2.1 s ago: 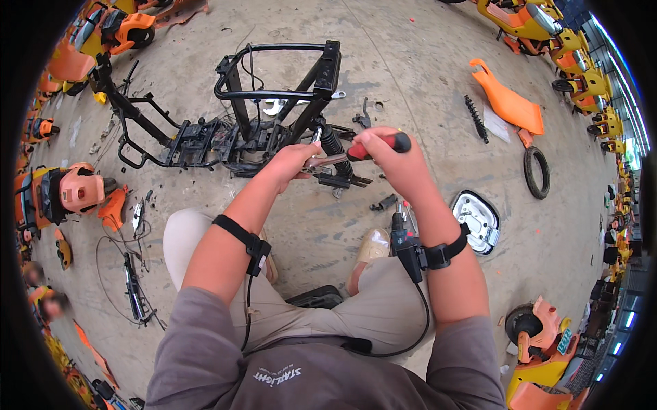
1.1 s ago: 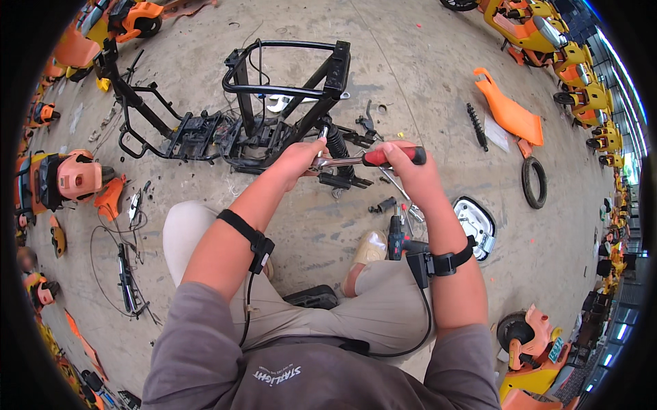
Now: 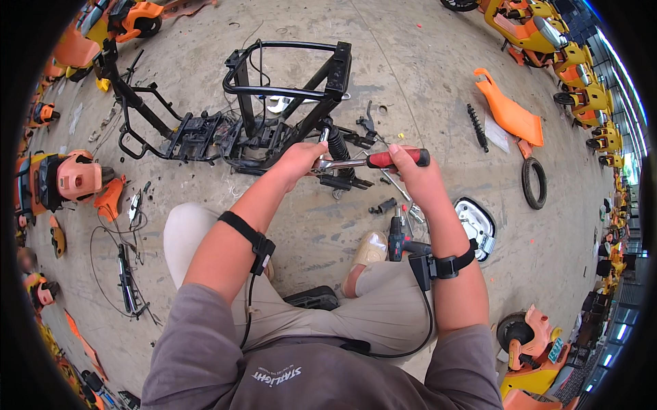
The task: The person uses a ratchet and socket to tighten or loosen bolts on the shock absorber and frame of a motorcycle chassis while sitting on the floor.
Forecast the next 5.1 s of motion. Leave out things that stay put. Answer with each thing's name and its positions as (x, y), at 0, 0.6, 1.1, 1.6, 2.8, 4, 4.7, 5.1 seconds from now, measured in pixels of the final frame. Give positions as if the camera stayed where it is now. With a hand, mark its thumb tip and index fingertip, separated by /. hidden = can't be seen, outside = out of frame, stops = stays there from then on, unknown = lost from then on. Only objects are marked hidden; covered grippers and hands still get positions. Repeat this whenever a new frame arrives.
red-handled ratchet wrench with socket: (371, 161) (346, 134) (376, 164) (347, 133) (356, 138) (353, 134) (363, 158) (361, 133)
right hand: (391, 147)/(386, 156) (332, 128)/(335, 132) (395, 152)/(391, 160) (333, 129)/(334, 134) (335, 136)/(336, 132) (335, 131)/(335, 132) (373, 146)/(369, 149) (351, 128)/(350, 132)

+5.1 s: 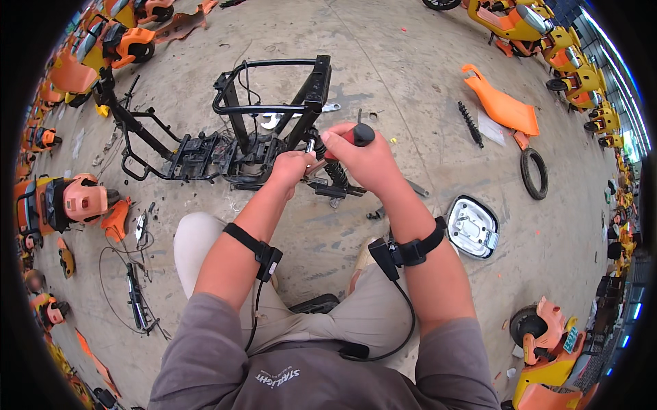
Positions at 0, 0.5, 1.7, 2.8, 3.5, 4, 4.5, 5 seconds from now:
red-handled ratchet wrench with socket: (344, 140) (357, 164) (343, 161) (347, 159) (336, 161) (343, 162) (340, 146) (346, 163)
right hand: (328, 137)/(329, 141) (365, 150)/(364, 160) (341, 144)/(341, 149) (346, 138)/(346, 147) (332, 143)/(336, 154) (342, 145)/(343, 154) (319, 142)/(325, 150) (346, 145)/(347, 156)

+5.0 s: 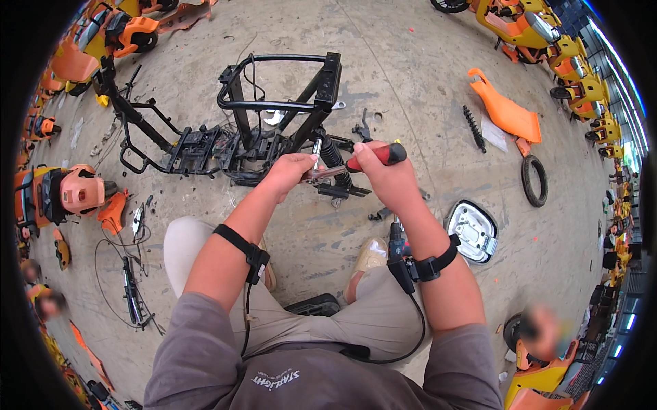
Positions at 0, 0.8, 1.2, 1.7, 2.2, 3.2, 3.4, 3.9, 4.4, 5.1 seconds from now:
red-handled ratchet wrench with socket: (353, 165) (353, 166) (353, 168) (347, 158) (357, 172) (358, 171) (357, 174) (338, 166) (350, 176) (329, 165)
right hand: (356, 148)/(356, 159) (356, 151)/(357, 160) (355, 152)/(355, 160) (328, 152)/(333, 160) (362, 157)/(361, 170) (359, 158)/(360, 169) (359, 162)/(359, 170) (317, 163)/(324, 165) (347, 166)/(348, 171) (304, 160)/(315, 159)

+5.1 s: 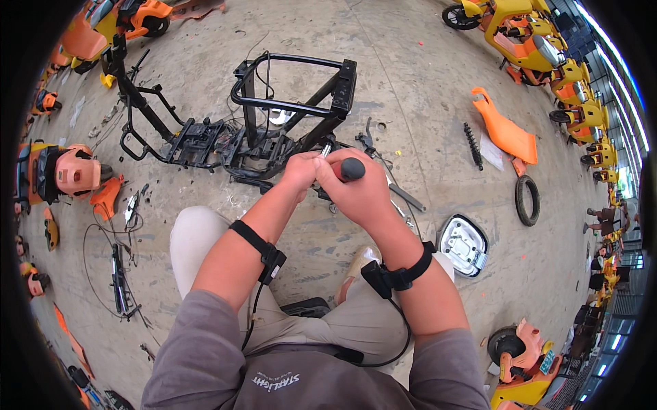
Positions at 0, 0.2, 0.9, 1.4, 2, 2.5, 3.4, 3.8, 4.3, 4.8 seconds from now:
red-handled ratchet wrench with socket: (339, 171) (347, 166) (371, 180) (349, 164) (369, 180) (351, 166) (360, 174) (347, 164) (360, 178) (358, 175)
right hand: (320, 165)/(330, 164) (328, 159)/(335, 162) (384, 165)/(377, 175) (328, 158)/(335, 160) (375, 166)/(373, 177) (327, 162)/(331, 163) (356, 165)/(358, 168) (325, 162)/(330, 162) (358, 170)/(361, 174) (352, 165)/(354, 168)

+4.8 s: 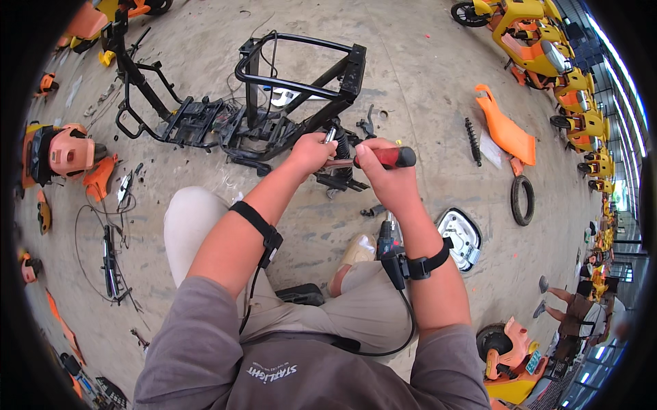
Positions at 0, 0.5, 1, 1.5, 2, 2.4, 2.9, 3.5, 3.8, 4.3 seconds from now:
red-handled ratchet wrench with socket: (360, 161) (358, 159) (370, 164) (355, 144) (371, 168) (368, 164) (337, 150) (356, 179) (353, 171) (365, 163)
right hand: (357, 150)/(358, 154) (355, 147)/(355, 151) (375, 154)/(372, 162) (334, 142)/(337, 143) (376, 159)/(375, 168) (369, 154)/(370, 163) (321, 148)/(327, 150) (353, 177)/(358, 179) (349, 168)/(352, 168) (369, 149)/(367, 158)

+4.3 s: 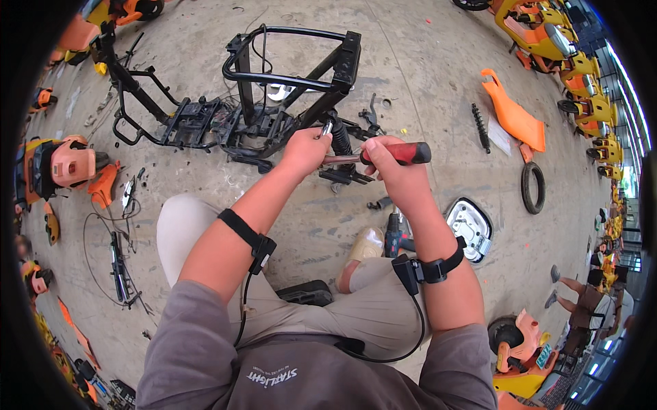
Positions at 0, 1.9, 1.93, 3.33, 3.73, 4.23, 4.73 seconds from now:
red-handled ratchet wrench with socket: (368, 157) (330, 126) (332, 127) (363, 147) (369, 156) (345, 129) (368, 156)
left hand: (331, 135)/(326, 149) (331, 127)/(336, 130) (332, 128)/(337, 131) (334, 136)/(335, 142) stops
right hand: (368, 143)/(367, 152) (328, 128)/(336, 125) (327, 128)/(335, 126) (362, 137)/(366, 142) (378, 146)/(380, 152) (329, 127)/(340, 131) (375, 147)/(377, 154)

